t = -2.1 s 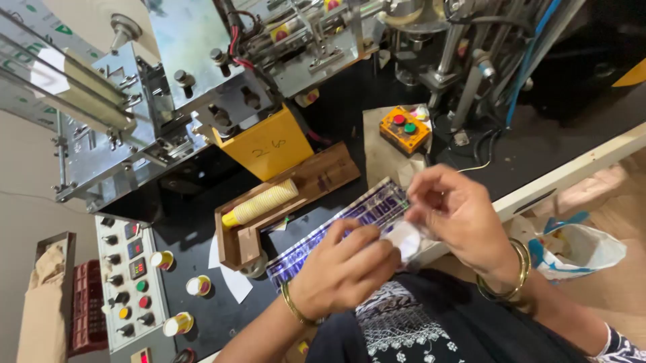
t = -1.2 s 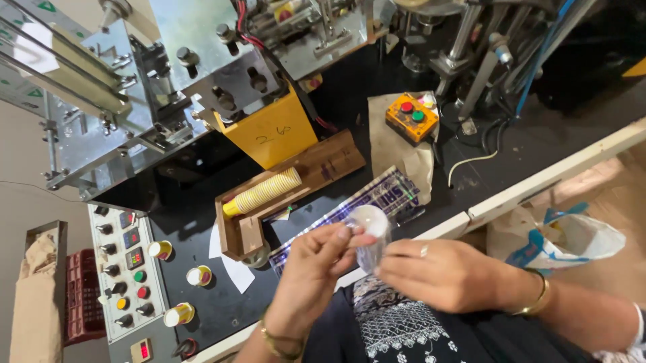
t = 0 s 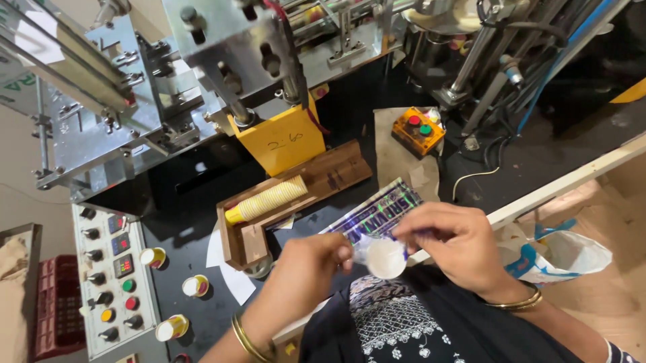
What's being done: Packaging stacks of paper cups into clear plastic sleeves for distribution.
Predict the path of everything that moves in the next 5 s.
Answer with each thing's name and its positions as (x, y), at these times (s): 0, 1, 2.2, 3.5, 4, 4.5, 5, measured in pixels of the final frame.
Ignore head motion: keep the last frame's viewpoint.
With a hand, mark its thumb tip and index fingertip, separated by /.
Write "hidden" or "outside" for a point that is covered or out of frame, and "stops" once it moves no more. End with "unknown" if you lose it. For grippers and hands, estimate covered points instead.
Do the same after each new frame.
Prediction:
sleeved stack of paper cups: (385, 256) (354, 236) (368, 256) outside outside hidden hidden
left hand: (339, 253)/(342, 252) (378, 245)/(384, 233) (382, 241)/(385, 234) outside outside (279, 262)/(280, 254) (296, 207)/(299, 190)
right hand: (408, 235)/(401, 226) (389, 244)/(393, 225) (394, 248)/(402, 236) unknown

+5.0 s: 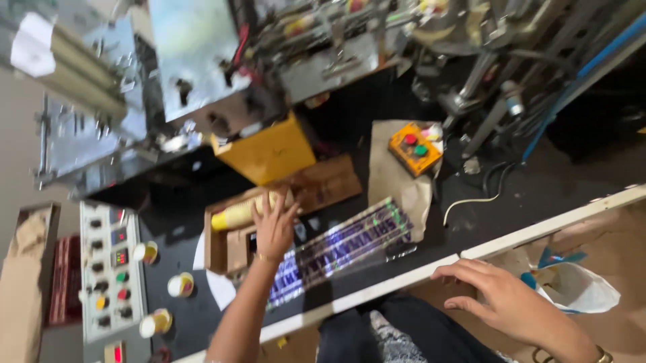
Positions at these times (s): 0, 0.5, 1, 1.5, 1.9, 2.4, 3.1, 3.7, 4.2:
long stack of yellow paper cups: (245, 211) (245, 211) (245, 211) (245, 211) (245, 211) (258, 212) (256, 202) (255, 203) (261, 210)
short stack of yellow paper cups: hidden outside outside (376, 96) (347, 184) (316, 188) (313, 191) hidden hidden
few nested yellow paper cups: hidden hidden hidden hidden hidden hidden hidden (344, 212) (308, 228)
left hand: (295, 219)/(299, 202) outside outside unknown
right hand: (441, 305)/(432, 275) (433, 299)/(421, 269) (472, 306)/(466, 276) (454, 292)/(446, 262) (425, 281)/(417, 257) (331, 186)/(331, 182) (320, 198)/(324, 192) (353, 217)/(361, 211) (360, 258)/(349, 248)

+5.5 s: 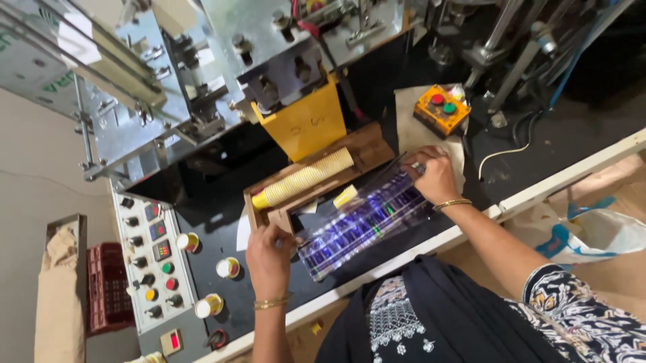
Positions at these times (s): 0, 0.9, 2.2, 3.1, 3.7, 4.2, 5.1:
clear printed plastic sleeve: (355, 210) (357, 174) (398, 243) (379, 263) (374, 258) (374, 269) (380, 259)
left hand: (292, 239)/(284, 241) (276, 226)/(272, 224) (371, 223)/(373, 217) (349, 264)/(350, 263) (378, 268)/(354, 275) (369, 267)/(357, 265) (363, 234)/(355, 238)
right hand: (405, 168)/(407, 164) (440, 108)/(439, 111) (399, 240)/(391, 213) (400, 250)/(401, 252) (391, 256)/(398, 241) (391, 262)/(394, 255) (397, 251)/(392, 250)

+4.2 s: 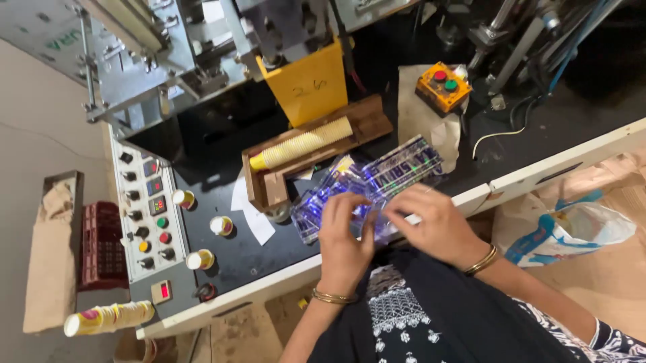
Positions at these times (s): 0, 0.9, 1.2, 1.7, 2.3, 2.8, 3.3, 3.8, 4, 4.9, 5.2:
long stack of yellow paper cups: (301, 144) (301, 144) (301, 144) (301, 144) (293, 134) (268, 131) (287, 197) (295, 208) (296, 217) (375, 230) (388, 232)
clear printed plastic sleeve: (376, 214) (380, 209) (379, 159) (439, 141) (380, 174) (380, 170) (359, 195) (389, 133) (378, 143) (402, 143) (405, 155)
left hand: (371, 211)/(360, 208) (365, 185)/(357, 189) (360, 175)/(355, 180) (324, 195)/(319, 174) (269, 164)/(258, 139) (252, 160)/(248, 146) (275, 137)/(278, 120) (316, 122)/(323, 98) (339, 130)/(348, 104) (370, 136)/(364, 100) (374, 140)/(366, 104)
right hand: (392, 208)/(396, 202) (398, 201)/(394, 199) (408, 176)/(406, 175) (435, 100)/(429, 102) (348, 143)/(350, 150) (376, 144)/(371, 142) (369, 184)/(372, 192) (376, 82)/(375, 81) (363, 86)/(362, 82) (403, 89)/(396, 83) (392, 110)/(387, 102)

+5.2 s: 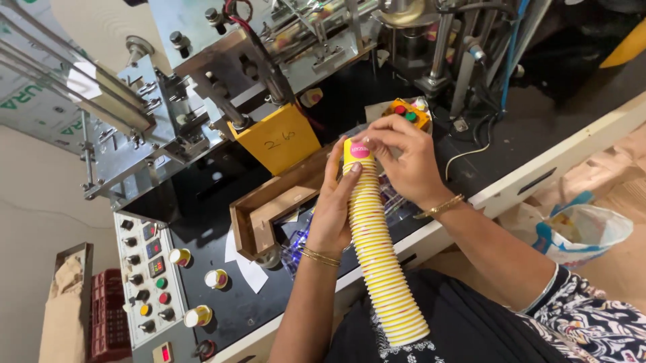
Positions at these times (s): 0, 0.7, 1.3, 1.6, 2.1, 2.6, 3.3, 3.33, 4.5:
long stack of yellow paper cups: (376, 245) (386, 241) (371, 215) (386, 251) (378, 251) (374, 224) (369, 228) (367, 230) (377, 243)
clear printed plastic sleeve: (386, 176) (330, 158) (358, 206) (390, 257) (389, 264) (394, 241) (376, 244) (373, 245) (380, 245)
left hand: (358, 168)/(347, 138) (355, 183)/(339, 158) (367, 284)/(358, 288) (391, 336)/(375, 328) (373, 235)/(363, 233) (379, 219)/(370, 220) (343, 257)/(342, 253) (339, 257)/(338, 254) (372, 237)/(367, 231)
right hand: (367, 139)/(362, 133) (383, 155)/(377, 148) (429, 268)/(429, 278) (435, 324)/(437, 320) (403, 245)/(413, 239) (409, 226)/(411, 224) (410, 221)/(409, 219) (411, 224)/(410, 222) (383, 250)/(383, 237)

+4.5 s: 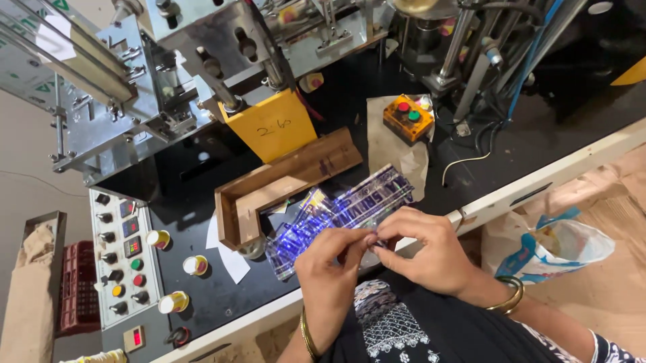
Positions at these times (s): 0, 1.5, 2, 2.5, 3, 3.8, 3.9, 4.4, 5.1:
long stack of yellow paper cups: (376, 252) (328, 271) outside hidden hidden hidden hidden hidden hidden
clear printed plastic sleeve: (376, 248) (328, 271) outside hidden hidden hidden hidden hidden hidden
few nested yellow paper cups: (316, 199) (316, 199) (316, 199) (316, 199) (313, 188) (268, 169) (260, 173) (246, 180) (246, 180)
left hand: (367, 238)/(363, 231) (329, 285)/(316, 259) outside (285, 246)/(284, 228) (320, 202)/(328, 185) (274, 183)/(276, 164) (264, 183)/(268, 167) (308, 166)/(297, 144) outside
right hand: (377, 253)/(379, 240) (361, 258)/(353, 257) (441, 229)/(425, 221) (372, 256)/(361, 236) (393, 284)/(391, 261) (346, 231)/(339, 206) (346, 229)/(338, 205) (394, 214)/(385, 195) (439, 211)/(431, 191)

